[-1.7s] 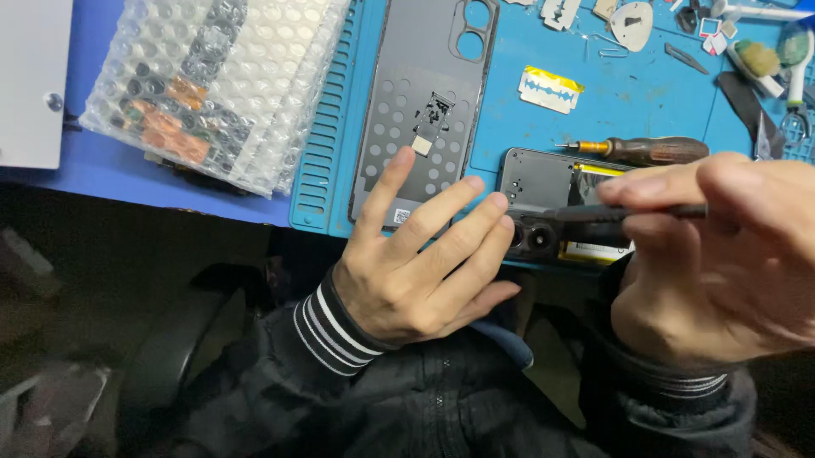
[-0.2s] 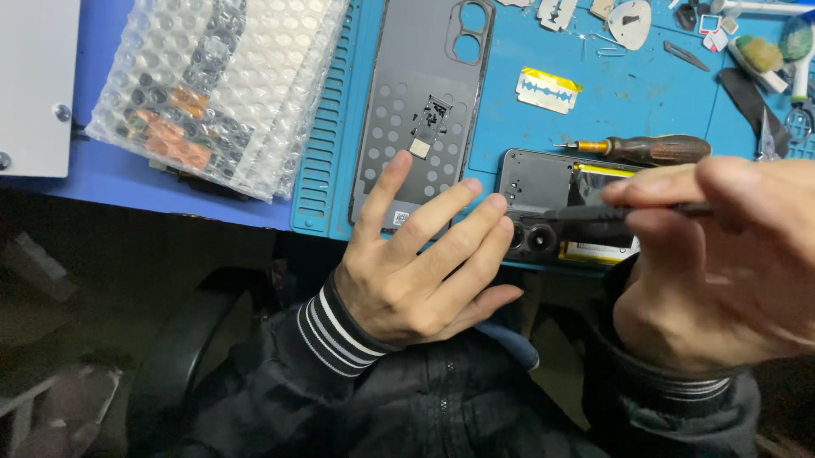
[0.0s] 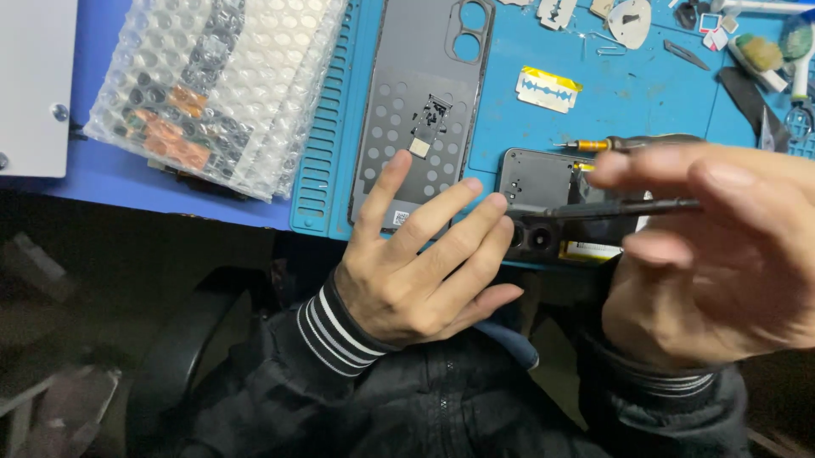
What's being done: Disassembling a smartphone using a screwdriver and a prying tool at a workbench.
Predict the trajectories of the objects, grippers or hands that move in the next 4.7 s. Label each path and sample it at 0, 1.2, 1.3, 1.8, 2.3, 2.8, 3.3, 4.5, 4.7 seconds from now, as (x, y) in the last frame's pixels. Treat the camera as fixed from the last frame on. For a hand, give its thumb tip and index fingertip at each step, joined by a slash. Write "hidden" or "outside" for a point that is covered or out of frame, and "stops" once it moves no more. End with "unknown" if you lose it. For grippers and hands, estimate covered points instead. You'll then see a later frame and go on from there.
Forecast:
slim black precision screwdriver: (624, 207) (771, 211) (709, 209) hidden hidden hidden hidden hidden hidden
brown-handled tool with gold collar: (639, 142) (639, 142) (639, 142) (633, 151) (729, 207) (668, 219) (652, 216) stops
right hand: (650, 228)/(730, 176) (754, 211)/(757, 179) (743, 212)/(744, 179) (679, 177)/(655, 119) (715, 226)/(775, 172) (597, 222)/(655, 190) (578, 222)/(637, 193) (575, 215)/(632, 187) (577, 213)/(635, 187)

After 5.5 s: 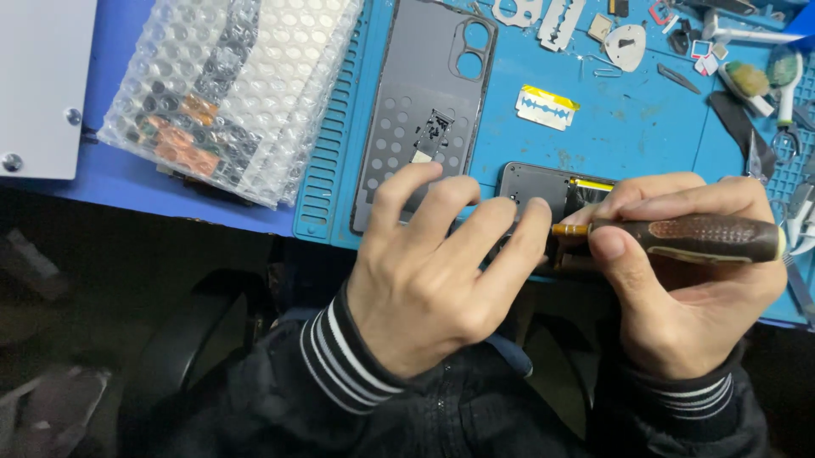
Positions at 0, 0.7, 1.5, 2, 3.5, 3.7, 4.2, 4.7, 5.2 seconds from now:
slim black precision screwdriver: hidden hidden outside (682, 214) (627, 197) (637, 194) (628, 197) (637, 190) (633, 196)
brown-handled tool with gold collar: (675, 235) (679, 135) (701, 167) stops
left hand: (527, 226)/(532, 208) (467, 167)/(472, 141) (551, 279)/(543, 174) (537, 275)/(525, 161) (612, 241)/(620, 183) (612, 222)/(599, 192) (533, 184)/(535, 183) (534, 185)/(535, 182) (535, 177)/(532, 180)
right hand: (593, 233)/(658, 207) (691, 162)/(685, 104) outside (642, 191)/outside (667, 172)/(721, 157) (653, 172)/(726, 150) (663, 162)/(716, 141) (669, 190)/(724, 140) (683, 156)/(748, 127)

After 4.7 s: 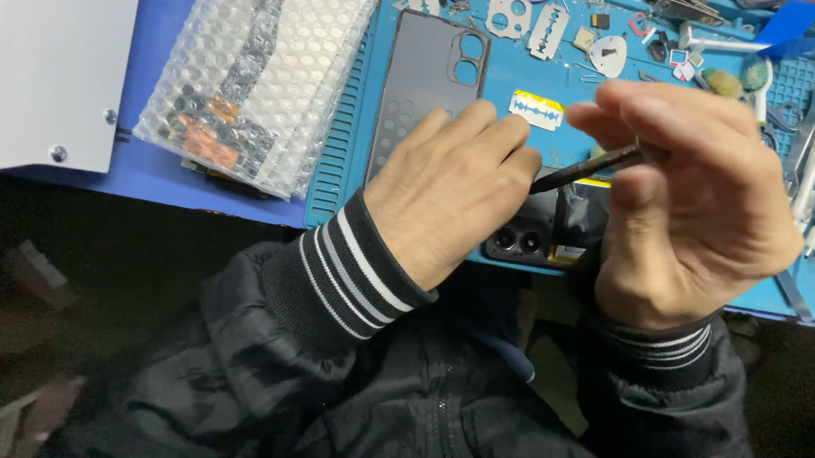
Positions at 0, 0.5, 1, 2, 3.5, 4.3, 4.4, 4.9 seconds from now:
slim black precision screwdriver: (592, 165) (593, 175) (600, 186) (753, 270) (596, 143) (583, 137) (575, 143) (573, 137)
left hand: (512, 175)/(514, 173) (514, 170)/(511, 172) (509, 171)/(503, 182) (530, 169)/(517, 170) (528, 258)/(491, 154) (567, 163)/(576, 125) (580, 167)/(550, 128) (545, 162)/(554, 129)
right hand: (619, 163)/(655, 117) (632, 140)/(674, 107) (629, 168)/(674, 150) (786, 228)/(757, 244) (639, 114)/(711, 79) (609, 100)/(651, 79) (620, 113)/(618, 85) (616, 104)/(628, 69)

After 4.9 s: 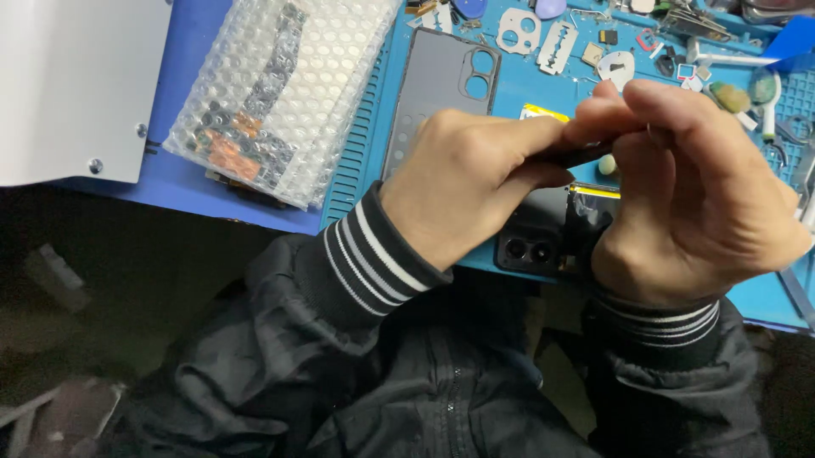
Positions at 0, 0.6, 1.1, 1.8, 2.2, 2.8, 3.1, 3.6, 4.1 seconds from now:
left hand: (560, 176)/(570, 144) (573, 185)/(587, 143) (569, 182)/(572, 157) (494, 165)/(511, 153) (514, 156)/(517, 155) (520, 147)/(511, 164) (521, 149)/(514, 159) (518, 150)/(507, 164) (519, 149)/(513, 157)
right hand: (632, 122)/(644, 89) (636, 133)/(645, 91) (626, 133)/(651, 84) (638, 120)/(663, 81) (634, 133)/(660, 74) (616, 115)/(663, 98) (589, 127)/(645, 91) (608, 115)/(658, 93) (633, 128)/(665, 70)

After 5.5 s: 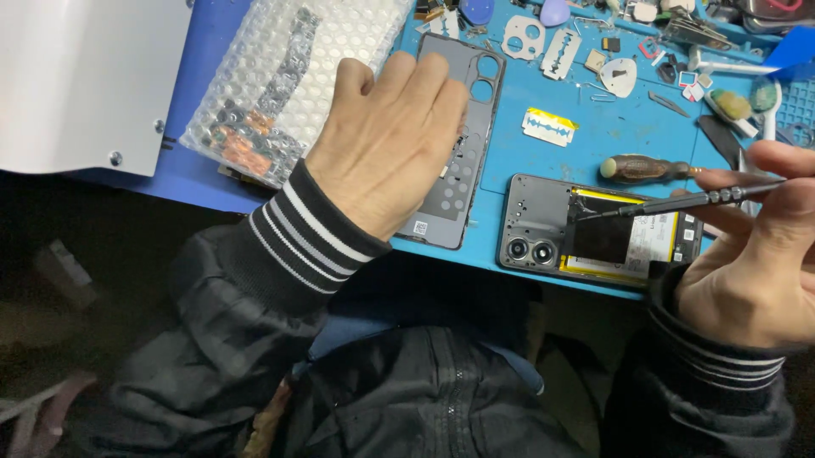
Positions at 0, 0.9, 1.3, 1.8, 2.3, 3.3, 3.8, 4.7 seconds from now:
slim black precision screwdriver: (688, 201) (619, 220) (573, 234) (561, 216) (564, 228) (588, 211) (577, 220) (590, 213)
left hand: (439, 108)/(437, 112) (461, 171)/(464, 174) (505, 234)/(520, 195) (575, 256)/(537, 195) (557, 252)/(551, 202) (509, 197)/(503, 207) (517, 201)/(503, 216) (516, 200)/(504, 212)
right hand: (809, 187)/(796, 158) (680, 219)/(741, 183) (604, 245)/(642, 216) (550, 243)/(593, 200) (561, 222)/(621, 197) (600, 215)/(653, 173) (592, 199)/(642, 181) (608, 216)/(631, 177)

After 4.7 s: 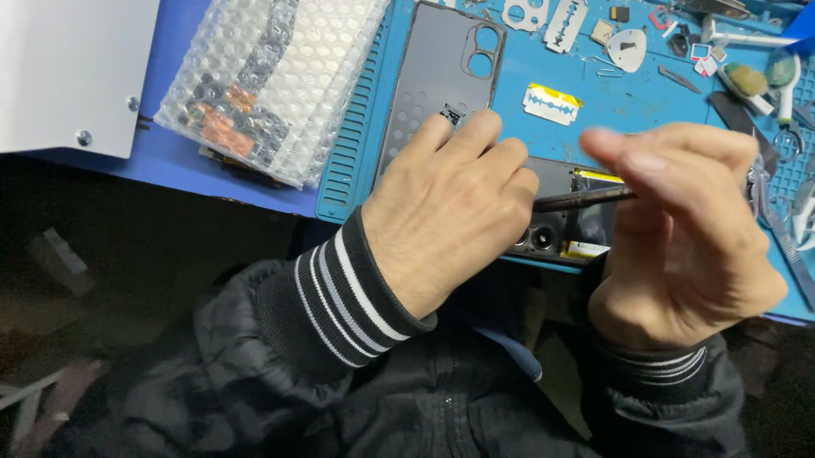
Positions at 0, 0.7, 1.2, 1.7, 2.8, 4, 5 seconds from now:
slim black precision screwdriver: (593, 197) (598, 186) (702, 201) (699, 197) (617, 234) (583, 254) hidden
left hand: (514, 184)/(501, 198) (517, 185)/(505, 195) (518, 183)/(496, 192) (473, 102)/(467, 120) (431, 78)/(418, 88) (502, 261)/(527, 223) (547, 281)/(554, 261)
right hand: (613, 200)/(639, 157) (595, 195)/(674, 139) (794, 181)/(799, 157) (786, 175)/(790, 155) (664, 230)/(737, 194) (587, 263)/(650, 235) (573, 318)/(594, 266)

